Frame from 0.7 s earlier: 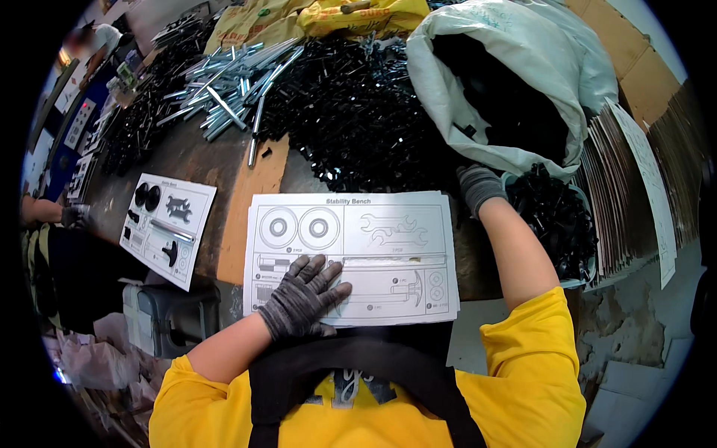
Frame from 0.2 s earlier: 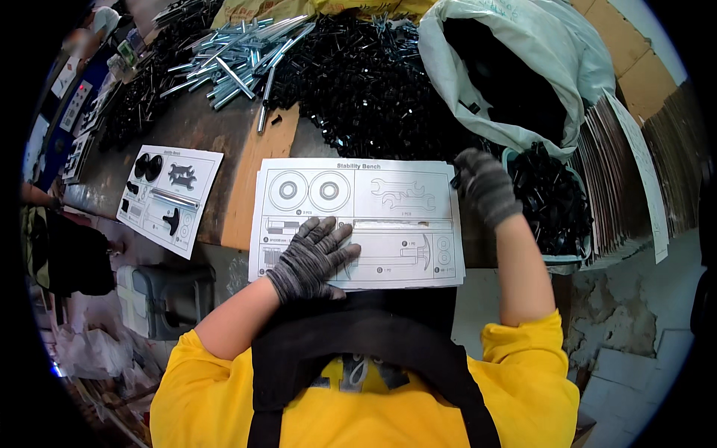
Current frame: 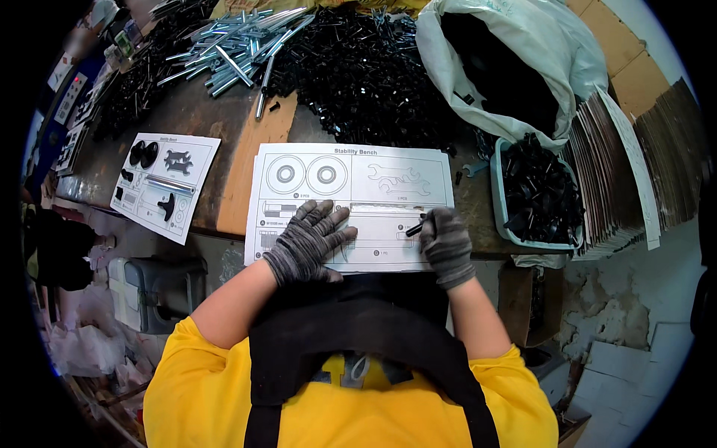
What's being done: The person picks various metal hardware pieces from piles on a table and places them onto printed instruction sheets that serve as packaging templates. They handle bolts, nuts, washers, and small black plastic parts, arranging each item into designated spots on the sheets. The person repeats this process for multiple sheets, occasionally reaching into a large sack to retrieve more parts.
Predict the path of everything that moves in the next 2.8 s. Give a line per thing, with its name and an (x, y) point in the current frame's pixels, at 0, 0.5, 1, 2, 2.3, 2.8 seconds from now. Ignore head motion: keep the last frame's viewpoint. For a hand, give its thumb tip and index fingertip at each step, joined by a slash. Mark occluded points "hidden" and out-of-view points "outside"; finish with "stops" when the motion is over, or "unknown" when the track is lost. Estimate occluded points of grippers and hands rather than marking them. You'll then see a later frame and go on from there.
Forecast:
left hand: (337, 280)/(349, 229) (339, 274)/(350, 225) (335, 273)/(346, 223) (335, 286)/(346, 241) (331, 286)/(345, 239) (307, 352)/(283, 340)
right hand: (428, 221)/(432, 215) (417, 236)/(420, 221) (424, 209)/(419, 203) (419, 225)/(409, 217) (413, 221)/(406, 218) (421, 209)/(409, 197)

